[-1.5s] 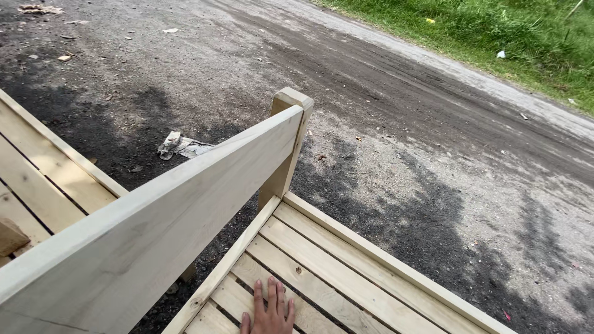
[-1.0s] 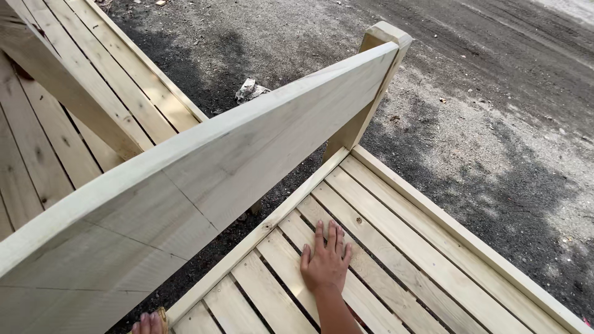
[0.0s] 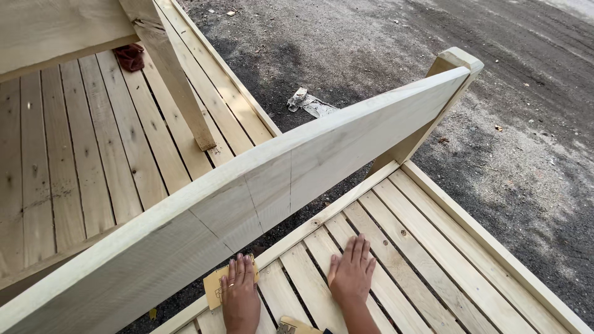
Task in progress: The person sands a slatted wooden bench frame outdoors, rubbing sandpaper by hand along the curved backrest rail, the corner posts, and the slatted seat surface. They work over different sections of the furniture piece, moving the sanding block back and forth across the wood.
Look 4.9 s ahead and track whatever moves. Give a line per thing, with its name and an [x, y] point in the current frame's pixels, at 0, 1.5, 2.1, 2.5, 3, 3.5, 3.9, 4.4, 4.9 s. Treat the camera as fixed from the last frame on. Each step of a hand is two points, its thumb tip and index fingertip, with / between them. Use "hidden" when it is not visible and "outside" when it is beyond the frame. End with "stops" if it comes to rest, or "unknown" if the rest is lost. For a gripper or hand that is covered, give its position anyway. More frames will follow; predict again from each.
small folded tan sandpaper piece: [227, 283] [170, 324] outside [205, 332] outside outside outside outside outside
left hand: [252, 278]/[247, 255] [201, 310]/[193, 283] [180, 319]/[180, 296] [231, 322]/[229, 294] outside outside outside outside outside
right hand: [332, 253]/[353, 231] [301, 275]/[322, 248] [301, 273]/[322, 246] [300, 266]/[321, 239] [284, 261]/[311, 229] outside outside outside outside

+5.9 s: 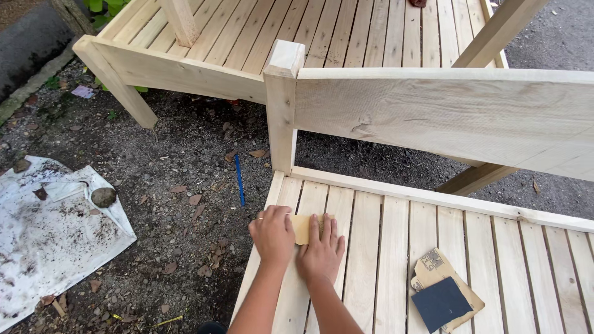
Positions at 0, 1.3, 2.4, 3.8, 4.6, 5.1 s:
small folded tan sandpaper piece: [309, 229] [319, 320] [336, 199] [349, 211] [323, 281] [329, 225]
left hand: [287, 216]/[288, 209] [269, 258]/[249, 254] [268, 258]/[256, 265] stops
right hand: [309, 246]/[315, 217] [319, 332]/[317, 299] [326, 203]/[331, 182] [339, 214]/[346, 192] [316, 301]/[318, 263] [320, 234]/[326, 209]

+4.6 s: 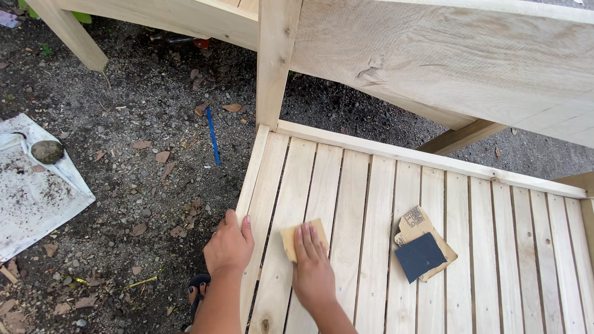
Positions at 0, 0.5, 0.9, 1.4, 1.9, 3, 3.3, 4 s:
small folded tan sandpaper piece: [303, 239] [310, 185] [312, 165] [295, 187] [282, 272] [283, 198] [279, 240] [318, 164]
right hand: [296, 258]/[298, 223] [301, 194]/[307, 168] [301, 172]/[308, 151] [289, 198]/[292, 172] [285, 290]/[277, 254] [284, 214]/[281, 185] [278, 257]/[281, 231] [304, 165]/[313, 145]

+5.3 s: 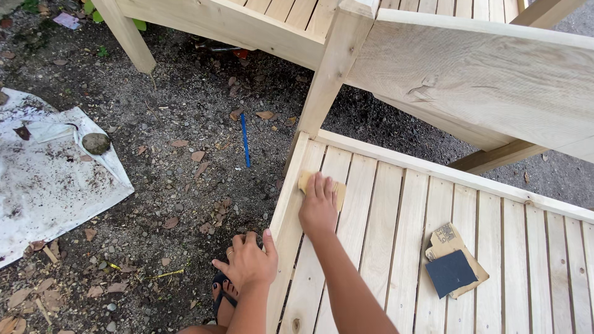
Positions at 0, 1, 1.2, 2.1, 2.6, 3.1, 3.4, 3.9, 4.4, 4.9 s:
small folded tan sandpaper piece: [321, 190] [302, 280] [318, 219] [302, 270] [305, 256] [316, 216] [311, 246] [306, 270] [310, 248] [318, 214]
left hand: [267, 233]/[254, 237] [266, 232]/[253, 237] [266, 232]/[254, 238] [265, 233]/[254, 238] [264, 234]/[248, 230] [265, 233]/[239, 216] [266, 234]/[243, 218] [266, 233]/[244, 220] [266, 233]/[245, 220] [269, 227]/[248, 213]
right hand: [305, 194]/[313, 170] [290, 287]/[279, 265] [298, 240]/[297, 219] [283, 271]/[279, 247] [284, 262]/[279, 241] [297, 238]/[296, 216] [291, 258]/[286, 237] [288, 278]/[281, 255] [294, 265]/[288, 237] [306, 226]/[300, 199]

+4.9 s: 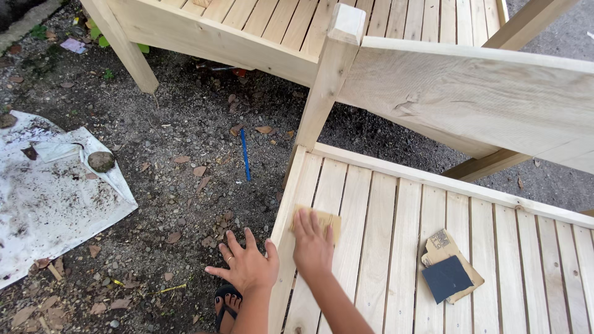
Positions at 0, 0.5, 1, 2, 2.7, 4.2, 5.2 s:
small folded tan sandpaper piece: [316, 225] [332, 176] [325, 182] [326, 182] [325, 182] [325, 195] [328, 215]
left hand: [268, 238]/[248, 225] [279, 210]/[261, 207] [279, 213]/[262, 212] [279, 212]/[264, 215] stops
right hand: [304, 236]/[298, 210] [314, 178]/[313, 159] [304, 181]/[304, 162] [300, 178]/[303, 162] [304, 182]/[304, 166] [305, 194]/[304, 177] [303, 218]/[304, 199]

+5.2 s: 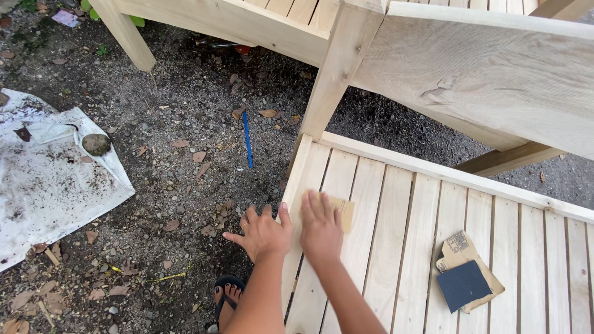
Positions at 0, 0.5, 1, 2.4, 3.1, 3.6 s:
small folded tan sandpaper piece: [331, 212] [330, 183] [321, 213] [331, 255] [329, 260] [361, 177]
right hand: [304, 214]/[306, 193] [303, 181]/[306, 162] [296, 222]/[298, 200] [304, 264]/[304, 239] [308, 269]/[302, 244] [339, 176]/[340, 156]

